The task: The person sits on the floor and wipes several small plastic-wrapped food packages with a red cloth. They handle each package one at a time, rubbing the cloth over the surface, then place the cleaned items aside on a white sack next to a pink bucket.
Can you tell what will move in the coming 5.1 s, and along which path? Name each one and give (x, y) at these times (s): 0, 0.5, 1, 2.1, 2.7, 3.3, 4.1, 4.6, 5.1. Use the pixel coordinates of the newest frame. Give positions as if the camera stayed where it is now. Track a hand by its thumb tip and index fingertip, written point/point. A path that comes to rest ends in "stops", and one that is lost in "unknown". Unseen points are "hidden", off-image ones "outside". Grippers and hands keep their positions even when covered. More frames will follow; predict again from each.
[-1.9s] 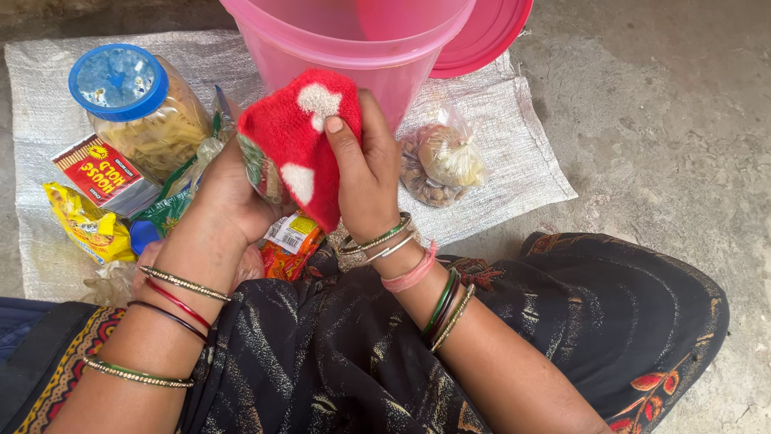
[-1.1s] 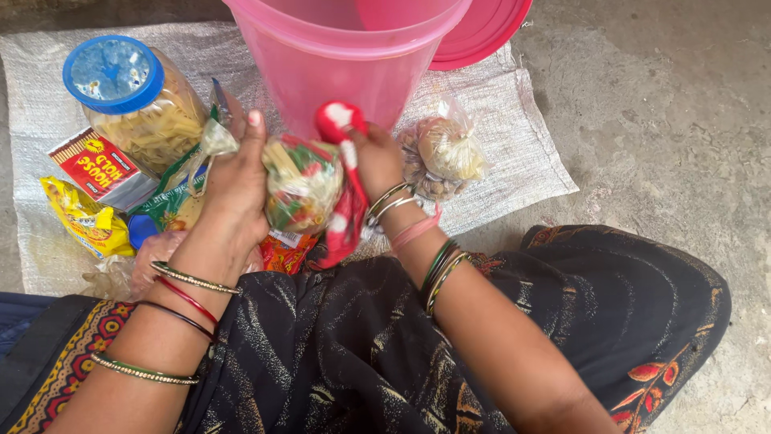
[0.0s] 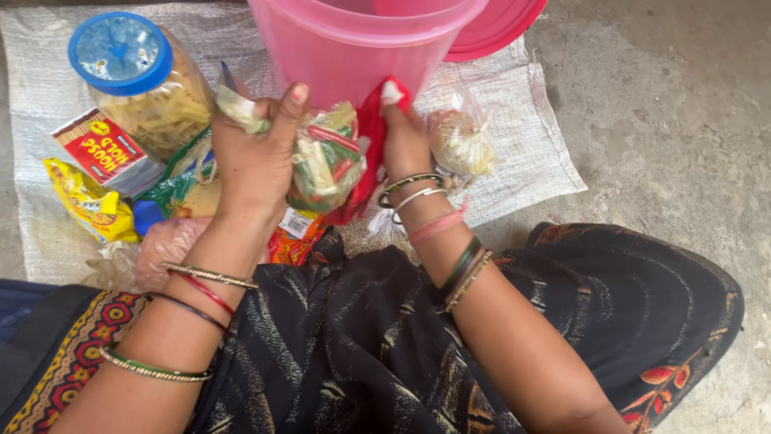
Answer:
red cloth with white spots: (376, 139) (363, 148) (356, 133) (381, 115) (360, 170) (334, 114) (347, 92) (362, 94) (344, 131)
clear bag of multicoloured snack sticks: (325, 159) (317, 162) (306, 161) (316, 165) (319, 157) (292, 150) (315, 160) (329, 165) (305, 149)
left hand: (300, 89)/(280, 129) (277, 89)/(281, 104) (256, 84)/(262, 94) (242, 82)/(266, 110) (233, 69)/(269, 98) (261, 100)/(307, 105) (289, 104)/(317, 114) (274, 96)/(304, 101) (251, 80)/(282, 81)
right hand: (387, 82)/(375, 87) (380, 92)/(367, 92) (368, 79)/(367, 75) (405, 73)/(407, 60) (368, 104)/(338, 112) (302, 131)/(310, 87) (349, 91)/(349, 89) (367, 82)/(362, 75) (327, 112)/(327, 94)

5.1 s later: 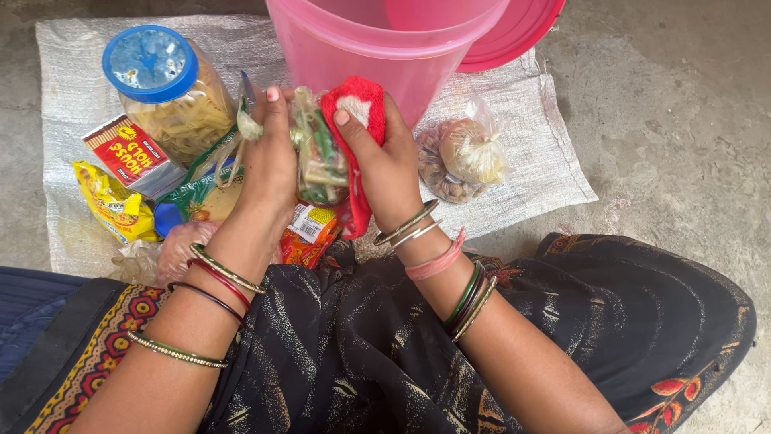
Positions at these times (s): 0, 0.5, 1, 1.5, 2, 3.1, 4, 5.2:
red cloth with white spots: (355, 133) (335, 127) (335, 136) (310, 141) (314, 143) (298, 149) (345, 118) (346, 132)
clear bag of multicoloured snack sticks: (317, 151) (306, 161) (303, 164) (296, 192) (303, 182) (300, 190) (307, 150) (325, 183)
left hand: (266, 82)/(296, 84) (304, 116)/(332, 117) (304, 100)/(325, 106) (286, 101)/(317, 105) (274, 87)/(306, 90) (279, 105)/(315, 113) (264, 95)/(282, 95) (297, 119)/(322, 129)
right hand: (339, 113)/(339, 97) (327, 123)/(336, 95) (343, 113)/(349, 99) (309, 149)/(319, 117) (334, 132)/(339, 116) (301, 145)/(300, 101) (364, 119)/(367, 99) (361, 103)/(358, 89)

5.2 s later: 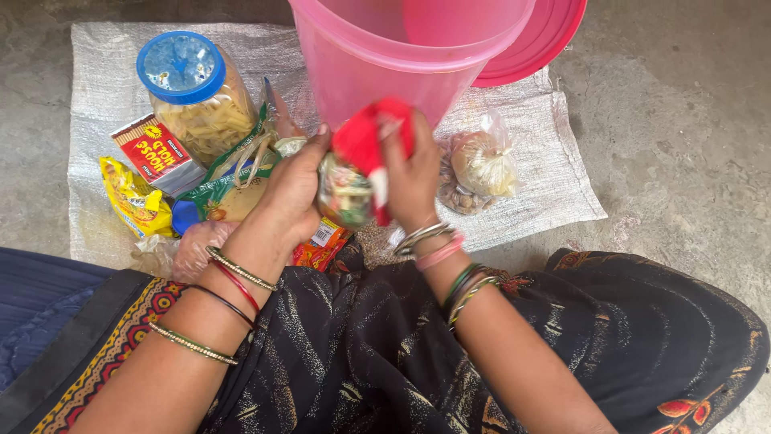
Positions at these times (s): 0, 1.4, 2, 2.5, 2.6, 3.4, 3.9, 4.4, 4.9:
red cloth with white spots: (371, 142) (339, 174) (361, 138) (380, 134) (407, 149) (425, 116) (421, 120) (386, 168) (429, 111)
clear bag of multicoloured snack sticks: (345, 190) (321, 213) (331, 189) (343, 185) (356, 176) (351, 156) (347, 159) (363, 168) (345, 154)
left hand: (323, 127)/(345, 138) (315, 121)/(345, 128) (309, 122)/(352, 135) (313, 121)/(351, 129) (309, 112)/(354, 124) (305, 106)/(319, 106) (297, 98)/(343, 124) (315, 103)/(351, 110) (296, 114)/(336, 113)
right hand: (388, 116)/(385, 103) (342, 161)/(346, 125) (366, 111)/(373, 90) (386, 117)/(389, 105) (416, 110)/(399, 114) (427, 123)/(415, 96) (433, 121)/(423, 106) (401, 130)/(370, 128) (431, 106)/(437, 65)

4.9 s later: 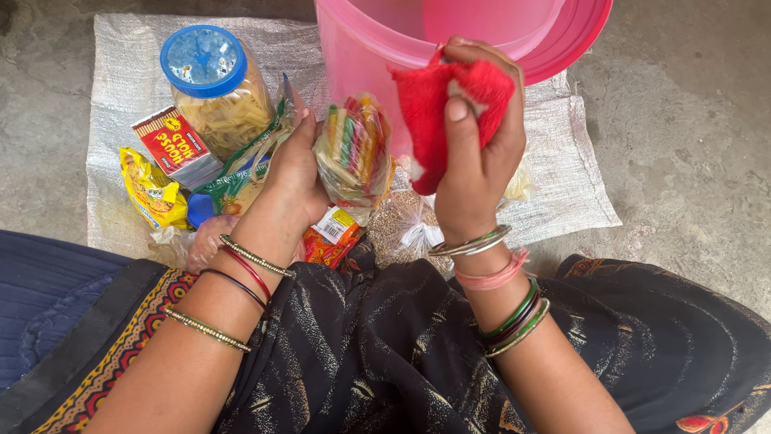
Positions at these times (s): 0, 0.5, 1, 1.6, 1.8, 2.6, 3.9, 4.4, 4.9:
red cloth with white spots: (443, 111) (422, 121) (422, 132) (399, 166) (377, 147) (392, 133) (471, 189) (505, 168) (456, 169)
clear bag of multicoloured snack sticks: (354, 153) (359, 162) (352, 167) (367, 177) (345, 172) (336, 161) (444, 164) (484, 144) (484, 144)
clear bag of pale beige food: (519, 181) (519, 181) (519, 181) (519, 181) (519, 181) (519, 181) hidden (555, 142) (536, 161)
left hand: (306, 112)/(347, 112) (305, 114)/(346, 126) (283, 103)/(334, 126) (296, 87)/(352, 112) (301, 112)/(348, 122) (285, 113)/(330, 117) (389, 155)/(375, 149) (388, 163)/(379, 162) (378, 152)/(371, 151)
right hand: (446, 106)/(452, 65) (435, 102)/(431, 94) (443, 111)/(433, 102) (406, 133)/(381, 134) (373, 140)/(364, 121) (422, 121)/(421, 104) (464, 175)/(470, 143) (510, 147)/(521, 154) (455, 148)/(484, 135)

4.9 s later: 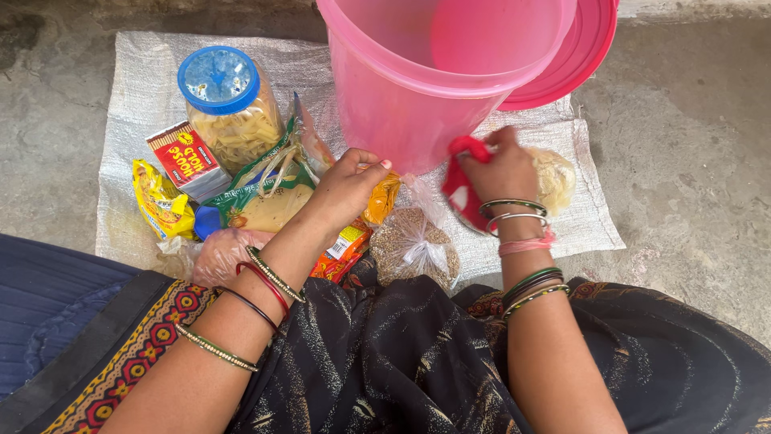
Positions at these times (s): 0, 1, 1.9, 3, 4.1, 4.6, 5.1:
red cloth with white spots: (464, 181) (413, 174) (386, 158) (413, 147) (364, 160) (354, 171) (393, 158)
knotted bag of yellow powder: (381, 198) (382, 218) (342, 185) (359, 150) (350, 208) (344, 233) (350, 172)
left hand: (387, 163)/(380, 161) (370, 177)/(372, 170) (327, 136)/(345, 141) (290, 104)/(354, 106) (314, 125)/(330, 136) (308, 113)/(325, 148) (305, 105)/(344, 108)
right hand: (463, 160)/(493, 147) (413, 143)/(416, 111) (391, 146)/(406, 127) (389, 157)/(417, 112) (377, 154)/(392, 134) (366, 171)/(378, 135) (404, 143)/(400, 122)

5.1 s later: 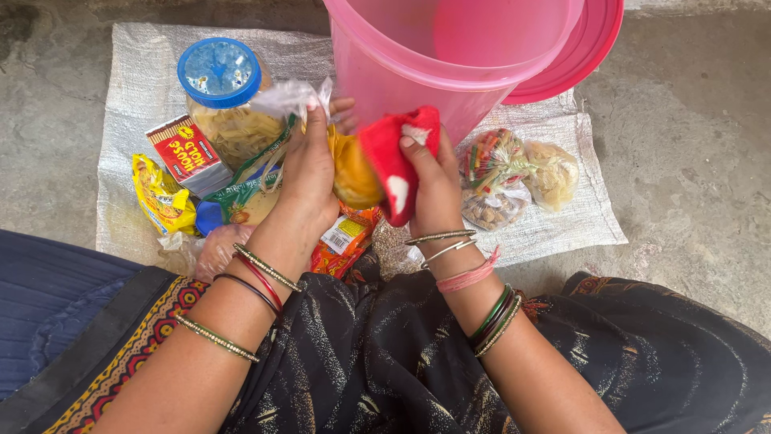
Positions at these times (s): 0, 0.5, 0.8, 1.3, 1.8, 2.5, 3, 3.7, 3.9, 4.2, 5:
red cloth with white spots: (398, 154) (365, 170) (421, 157) (414, 169) (376, 171) (417, 152) (427, 161) (405, 180) (405, 161) (428, 143) (399, 156)
knotted bag of yellow powder: (354, 169) (337, 182) (369, 182) (375, 188) (347, 198) (358, 171) (363, 178) (374, 172) (364, 165) (363, 160) (366, 181)
left hand: (310, 100)/(349, 104) (309, 116)/(338, 140) (313, 116)/(338, 146) (319, 109)/(345, 148) (323, 134)/(341, 137) (329, 121)/(349, 127) (339, 123)/(356, 130) (366, 109)/(386, 121) (347, 115)/(377, 116) (330, 118)/(350, 120) (352, 134)/(372, 144)
right hand: (409, 139)/(405, 119) (381, 154)/(391, 122) (429, 126)/(418, 124) (419, 144)/(406, 140) (399, 138)/(390, 123) (429, 128)/(428, 122) (440, 124)/(434, 115) (412, 144)/(391, 132) (406, 146)/(411, 119) (431, 133)/(441, 103) (407, 125)/(398, 121)

